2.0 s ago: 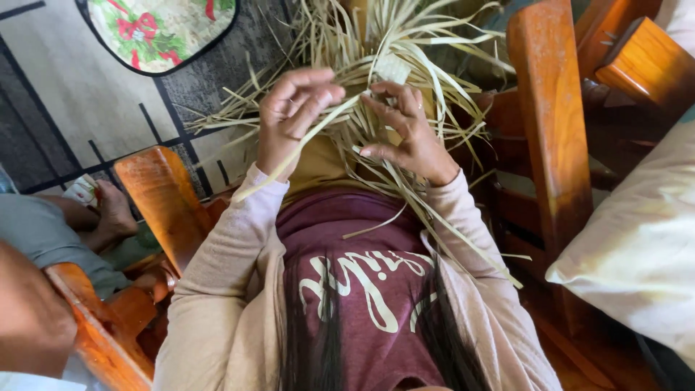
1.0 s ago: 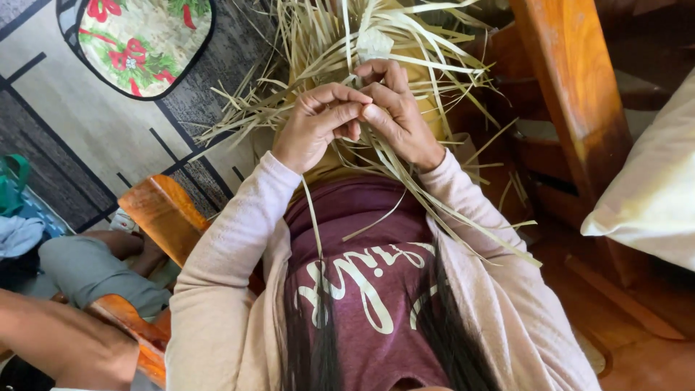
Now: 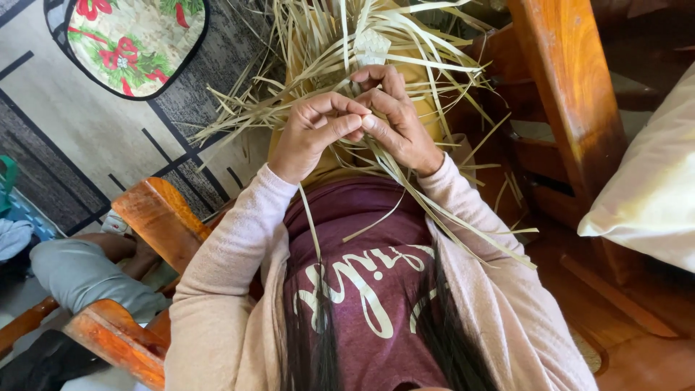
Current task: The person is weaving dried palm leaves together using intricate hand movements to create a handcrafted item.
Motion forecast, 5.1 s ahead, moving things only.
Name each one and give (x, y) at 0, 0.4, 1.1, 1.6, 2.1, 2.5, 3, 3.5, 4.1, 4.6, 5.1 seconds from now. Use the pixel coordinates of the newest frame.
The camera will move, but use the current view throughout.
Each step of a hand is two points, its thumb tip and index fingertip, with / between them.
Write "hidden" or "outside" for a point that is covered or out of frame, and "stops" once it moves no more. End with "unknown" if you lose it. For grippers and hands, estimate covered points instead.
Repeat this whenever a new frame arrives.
partly woven palm leaf piece: (366, 56) (363, 59) (362, 59) (365, 60) (369, 58) (369, 58) (371, 58) (371, 61) (367, 62) (365, 78) (366, 79)
left hand: (359, 120)/(365, 116) (360, 125)/(359, 127) (365, 128)/(368, 123) (373, 136)/(376, 128) (377, 135)/(371, 126) (378, 135)/(372, 130) (379, 136)/(385, 127) (380, 140)/(385, 132) (349, 86)/(335, 79) (349, 97)/(347, 102) (349, 100)/(354, 108)
right hand: (363, 118)/(351, 114) (359, 130)/(350, 116) (368, 125)/(355, 121) (375, 131)/(357, 118) (378, 124)/(361, 114) (380, 123)/(360, 116) (383, 132)/(365, 119) (385, 137)/(367, 125) (373, 131)/(359, 114) (377, 90)/(373, 81) (356, 119)/(358, 115)

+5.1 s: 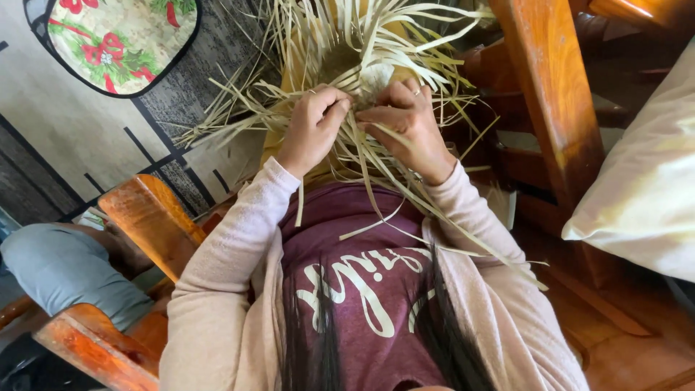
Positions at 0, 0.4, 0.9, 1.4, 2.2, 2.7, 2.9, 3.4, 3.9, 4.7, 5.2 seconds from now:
partly woven palm leaf piece: (367, 81) (381, 85) (381, 82) (387, 86) (372, 86) (373, 88) (374, 90) (378, 87) (373, 77) (378, 84) (378, 84)
left hand: (349, 102)/(354, 110) (369, 116)/(369, 113) (361, 110)/(360, 116) (372, 119)/(368, 115) (356, 102)/(353, 116) (323, 88)/(312, 112) (193, 70)/(259, 87) (367, 99)/(376, 66) (351, 69)/(354, 57) (416, 160)/(419, 180) (424, 177)/(424, 187)
right hand: (357, 120)/(359, 116) (385, 118)/(380, 118) (380, 120)/(386, 111) (361, 140)/(362, 142) (373, 125)/(363, 126) (363, 157)/(361, 150) (362, 157)/(358, 142) (384, 177)/(371, 158) (598, 285)/(625, 295) (427, 150)/(415, 130) (430, 171)/(416, 157)

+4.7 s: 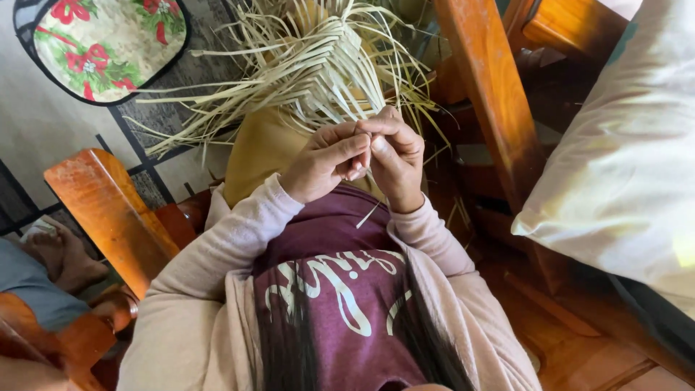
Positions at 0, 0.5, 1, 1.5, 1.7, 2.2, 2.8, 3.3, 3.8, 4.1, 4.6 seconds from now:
partly woven palm leaf piece: (329, 60) (329, 60) (329, 60) (334, 59) (340, 69) (344, 82) (343, 62) (331, 67) stops
left hand: (365, 136)/(368, 158) (371, 150)/(371, 160) (360, 134)/(362, 145) (322, 65)/(319, 68) (326, 79)/(324, 85) (328, 106)/(327, 109) (323, 101)/(318, 106) (318, 103)/(306, 121) (322, 105)/(313, 118) (326, 109)/(313, 117) (328, 110)/(315, 118)
right hand: (380, 137)/(369, 119) (378, 147)/(365, 134) (367, 136)/(365, 118) (372, 159)/(374, 93) (391, 175)/(372, 119) (405, 184)/(400, 124) (333, 90)/(333, 91) (325, 100)/(327, 99) (328, 106)/(323, 93) (326, 105)/(323, 96) (327, 106)/(324, 99)

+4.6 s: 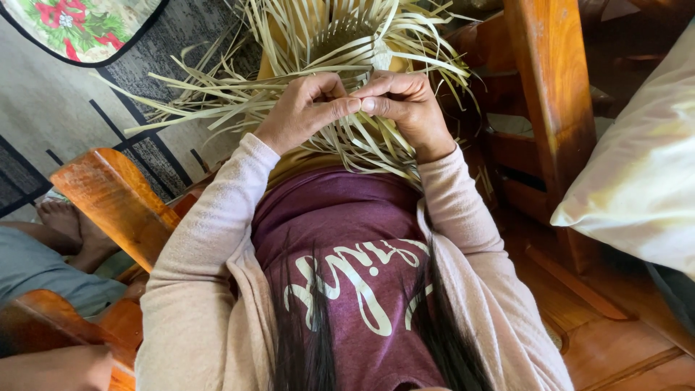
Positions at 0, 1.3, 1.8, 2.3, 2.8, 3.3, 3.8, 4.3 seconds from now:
partly woven palm leaf piece: (364, 61) (364, 66) (364, 74) (376, 75) (375, 70) (372, 71) (365, 73) (359, 72)
left hand: (359, 107)/(343, 113) (347, 101)/(345, 94) (342, 102)/(342, 99) (348, 101)/(344, 103) (334, 101)/(333, 115) (338, 98)/(340, 113) (331, 98)/(333, 111) (340, 105)/(331, 111)
right hand: (359, 103)/(355, 95) (360, 110)/(361, 112) (359, 132)/(360, 134) (456, 57)/(435, 54) (341, 129)/(331, 126) (340, 141)/(333, 133) (323, 129)/(326, 125) (416, 155)/(420, 150)

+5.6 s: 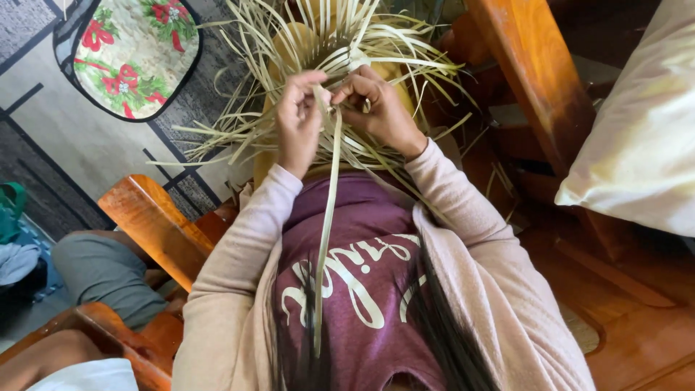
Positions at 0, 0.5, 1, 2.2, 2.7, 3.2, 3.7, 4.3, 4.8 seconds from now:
partly woven palm leaf piece: (347, 67) (345, 76) (338, 78) (344, 89) (332, 97) (331, 90) (331, 82) (324, 93) (332, 88)
left hand: (326, 92)/(328, 88) (218, 80)/(211, 49) (330, 111)/(326, 116) (336, 128)/(333, 127) (334, 126)/(331, 131) (339, 129)/(330, 128) (321, 104)/(324, 110) (110, 87)/(66, 76) (273, 99)/(282, 87)
right hand: (339, 111)/(335, 100) (334, 122)/(321, 102) (347, 121)/(329, 109) (342, 117)/(343, 124) (346, 101)/(340, 111) (344, 112)/(342, 116) (335, 125)/(333, 112) (338, 123)/(327, 99) (332, 124)/(331, 104)

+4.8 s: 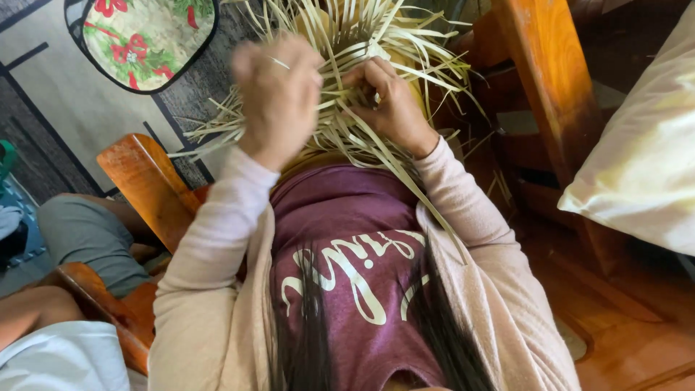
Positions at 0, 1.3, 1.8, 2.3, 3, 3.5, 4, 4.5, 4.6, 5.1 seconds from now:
partly woven palm leaf piece: (352, 67) (352, 72) (346, 77) (355, 67) (353, 69) (355, 86) (349, 75) (348, 63) stops
left hand: (294, 68)/(305, 56) (342, 113)/(338, 117) (343, 105)/(339, 115) (337, 99)/(324, 102) (340, 103)/(340, 104) (351, 116)/(342, 115) (349, 116)/(343, 105) (342, 98)/(341, 70) (346, 93)/(343, 74) outside
right hand: (347, 104)/(349, 83) (345, 97)/(346, 95) (342, 84)/(343, 85) (351, 121)/(346, 116) (355, 130)/(366, 127) (382, 45)/(365, 69) (344, 94)/(333, 91) (344, 92)/(354, 89) (343, 97)/(352, 93) (343, 117)/(335, 90)

